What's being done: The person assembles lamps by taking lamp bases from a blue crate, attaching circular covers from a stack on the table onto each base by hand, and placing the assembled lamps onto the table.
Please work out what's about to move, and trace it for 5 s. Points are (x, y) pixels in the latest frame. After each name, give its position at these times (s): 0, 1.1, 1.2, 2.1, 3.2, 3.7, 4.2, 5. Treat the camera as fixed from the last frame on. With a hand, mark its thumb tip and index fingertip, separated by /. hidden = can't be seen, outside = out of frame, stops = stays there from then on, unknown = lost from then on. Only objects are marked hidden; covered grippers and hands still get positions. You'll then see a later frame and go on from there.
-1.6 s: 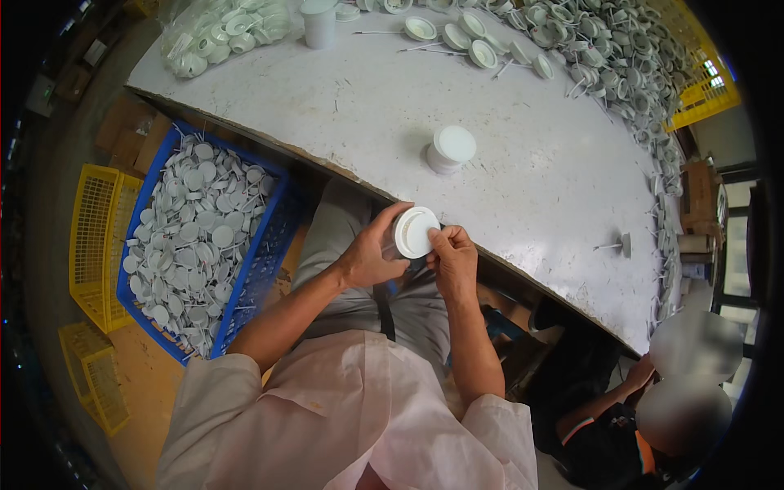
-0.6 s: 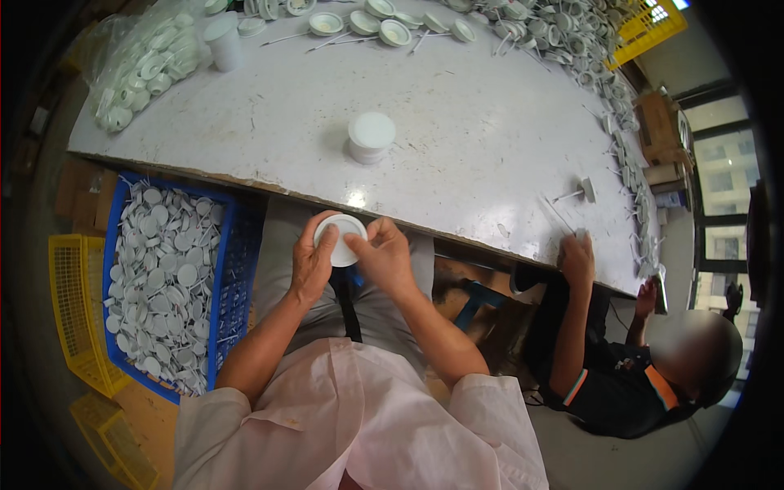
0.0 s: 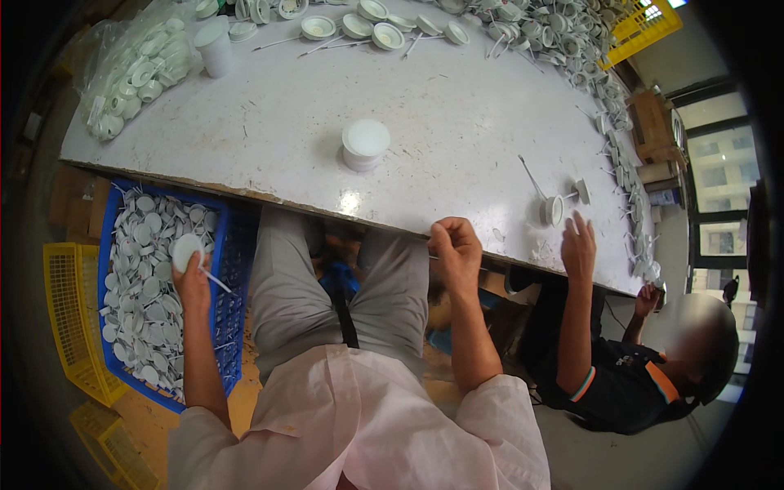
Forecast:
white lamp base with wire: (552, 209) (514, 225) (495, 235) (381, 252) (333, 232) (339, 232) (346, 234) (349, 233)
round white cover: hidden hidden hidden hidden (377, 136) (383, 139) (416, 180) (410, 209)
left hand: (194, 255)/(186, 245) (339, 285)/(345, 262) (389, 286)/(399, 245) (380, 287)/(380, 224) (347, 266)/(332, 206) (349, 264)/(332, 209) (353, 266)/(340, 213) (360, 266)/(345, 209)
right hand: (431, 229)/(435, 228) (496, 237)/(546, 218) (474, 250)/(526, 222) (411, 272)/(424, 218) (394, 139)/(399, 154) (401, 137)/(399, 143) (419, 186)/(422, 182) (417, 217)/(413, 213)

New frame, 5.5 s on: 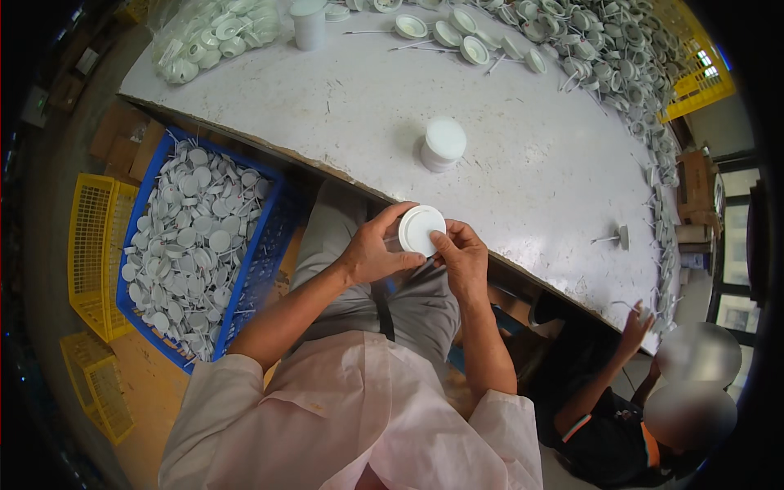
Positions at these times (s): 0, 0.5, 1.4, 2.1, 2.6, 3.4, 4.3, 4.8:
white lamp base with wire: (418, 230) (416, 234) (202, 245) hidden hidden hidden hidden hidden
round white cover: (425, 233) (416, 233) (202, 245) hidden hidden hidden hidden hidden
white lamp base with wire: (622, 236) (622, 236) (622, 236) (618, 254) (438, 255) (382, 238) (391, 243) (385, 233)
round white cover: hidden hidden hidden hidden hidden (453, 132) (463, 142) (470, 176)
left hand: (420, 263)/(416, 208) (411, 240)/(411, 211) (192, 237)/(195, 237) (233, 250)/(235, 244) (450, 285)/(447, 222) (405, 265)/(391, 211) (410, 270)/(398, 217) (406, 264)/(389, 211)
right hand: (434, 233)/(437, 227) (423, 237)/(438, 239) (604, 244)/(600, 255) (596, 272)/(595, 276) (433, 285)/(436, 280) (464, 138)/(469, 154) (479, 151)/(474, 151) (483, 181)/(479, 172)

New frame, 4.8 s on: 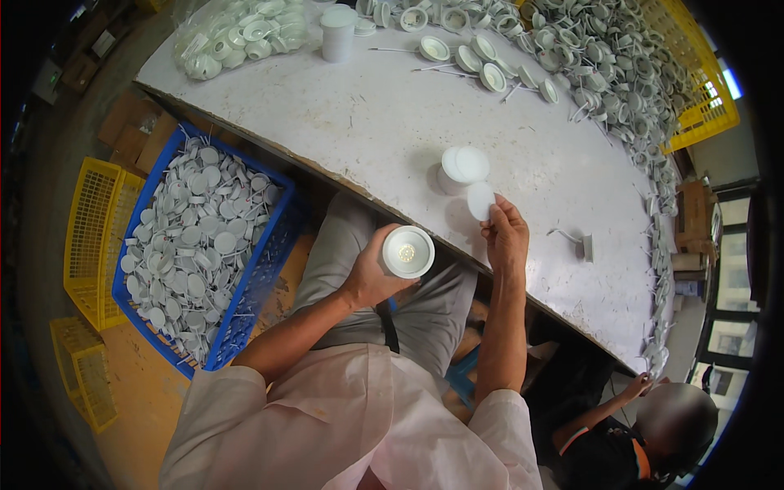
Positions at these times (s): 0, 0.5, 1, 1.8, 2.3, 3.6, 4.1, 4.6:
round white cover: (481, 201) (469, 234) (451, 245) (414, 252) (415, 257) hidden hidden hidden
white lamp base with wire: (586, 247) (586, 247) (586, 247) (586, 247) (586, 247) (425, 243) (399, 256) (401, 258)
round white cover: hidden hidden hidden hidden hidden hidden (465, 164) (487, 189)
left hand: (416, 281)/(403, 230) (417, 266)/(403, 215) (416, 264)/(406, 214) (415, 261)/(416, 231) (417, 255)/(418, 238) (412, 276)/(409, 226) (399, 283)/(399, 239) (405, 286)/(405, 237)
right hand: (494, 206)/(490, 198) (473, 236)/(475, 232) (458, 244)/(455, 244) (419, 255)/(435, 255) (417, 262)/(433, 264) (415, 267)/(446, 224) (481, 171)/(489, 170) (498, 192)/(492, 198)

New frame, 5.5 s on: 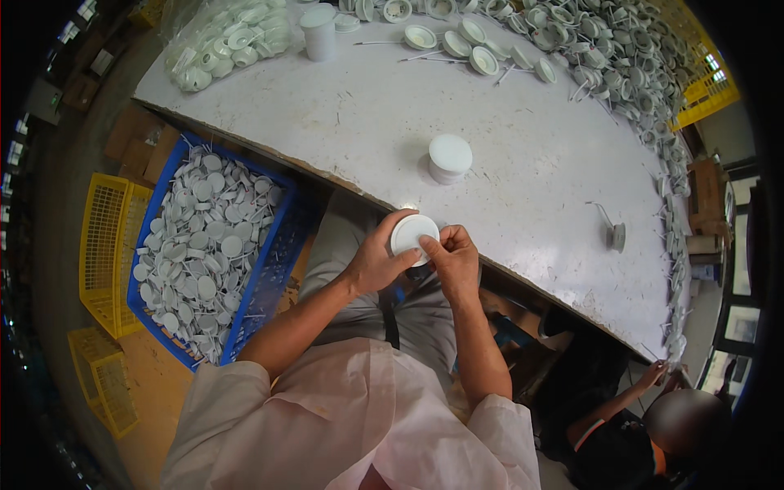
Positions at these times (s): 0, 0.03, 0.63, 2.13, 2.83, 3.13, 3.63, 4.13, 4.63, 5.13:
white lamp base with wire: (616, 236) (616, 236) (616, 236) (617, 232) (418, 244) (394, 238) (393, 239) (392, 239) (408, 233) (414, 238)
round white cover: hidden hidden hidden hidden hidden (454, 152) (464, 156) (475, 164) (480, 213) (423, 237)
left hand: (418, 255)/(413, 214) (417, 254)/(412, 214) (409, 240)/(413, 220) (206, 255)/(205, 250) (426, 275)/(430, 222) (408, 263)/(395, 211) unknown
right hand: (424, 239)/(437, 242) (422, 239)/(437, 242) (423, 241)/(435, 243) (607, 243)/(623, 232) (466, 256)/(463, 242) (479, 161)/(483, 168) (478, 159)/(480, 173) (484, 173)/(485, 176) (482, 220)/(483, 214) (440, 267)/(430, 241)

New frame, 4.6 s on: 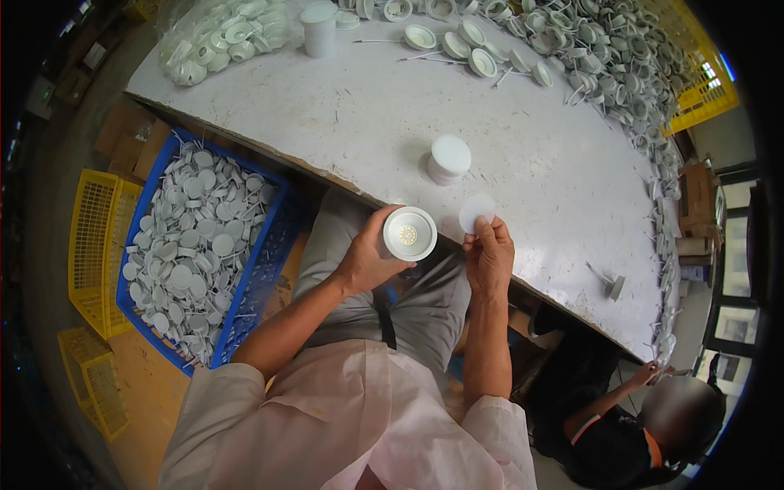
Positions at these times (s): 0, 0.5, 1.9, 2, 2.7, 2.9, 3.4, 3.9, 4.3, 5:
white lamp base with wire: (409, 234) (418, 240) (291, 220) (251, 227) (202, 243) (186, 235) hidden hidden hidden hidden
round white cover: (478, 214) (422, 238) (278, 218) (241, 226) (214, 238) (194, 232) hidden hidden hidden hidden
white lamp base with wire: (616, 288) (616, 288) (616, 288) (616, 288) (553, 206) (522, 188) (522, 179) (448, 219) (362, 225) (377, 217)
left hand: (407, 258)/(399, 207) (417, 255)/(416, 215) (286, 221)/(278, 209) (252, 225)/(246, 217) (216, 237)/(212, 235) (186, 227)/(191, 230) (215, 231)/(216, 225) (445, 259)/(434, 201) (382, 248)/(367, 207) (390, 241)/(376, 202)
right hand: (480, 221)/(480, 216) (438, 268)/(430, 242) (568, 261)/(579, 244) (587, 272)/(597, 259) (529, 242)/(528, 232) (514, 252)/(508, 237) (515, 213)/(522, 216) (448, 258)/(452, 260) (471, 187)/(477, 192) (476, 160)/(476, 170)

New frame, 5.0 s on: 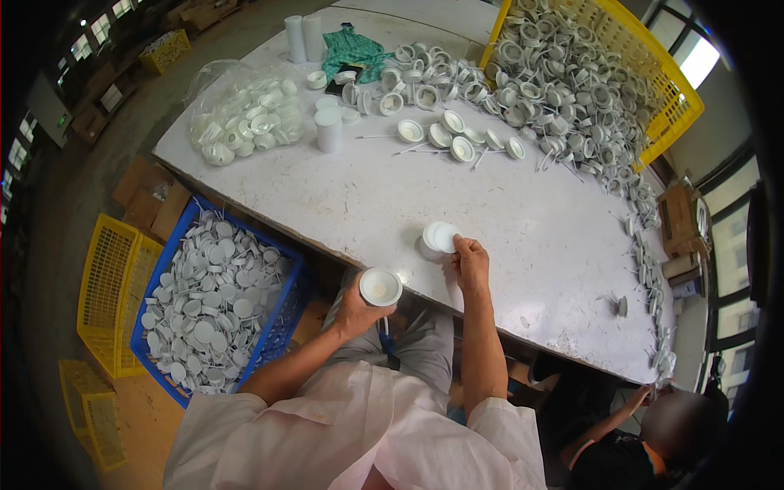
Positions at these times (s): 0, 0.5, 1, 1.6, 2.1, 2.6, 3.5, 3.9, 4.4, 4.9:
white lamp base with wire: (380, 288) (405, 272) (426, 271) (423, 276) (416, 279) (329, 271) hidden hidden hidden hidden
round white cover: (446, 239) (452, 255) (431, 279) (418, 276) (411, 281) (321, 273) hidden hidden hidden hidden
white lamp base with wire: (621, 306) (621, 306) (621, 306) (621, 306) (621, 306) (621, 306) (621, 306) (621, 306) (593, 283) (463, 304)
white lamp base with wire: hidden hidden hidden hidden hidden (582, 280) (582, 280) (566, 261) (526, 234) (526, 234)
left hand: (391, 306)/(379, 276) (408, 294)/(398, 256) (421, 297)/(423, 257) (417, 282)/(417, 260) (410, 281)/(413, 264) (316, 263)/(322, 258) (214, 316)/(207, 312) (249, 324)/(245, 316) (273, 320)/(274, 316) (439, 322)/(440, 304)
right hand: (457, 236)/(458, 244) (459, 260)/(458, 260) (453, 286)/(455, 275) (425, 305)/(423, 285) (424, 304)/(417, 288) (463, 294)/(468, 277) (587, 280)/(593, 284) (556, 253)/(570, 255) (575, 273)/(578, 268) (444, 342)/(439, 329)

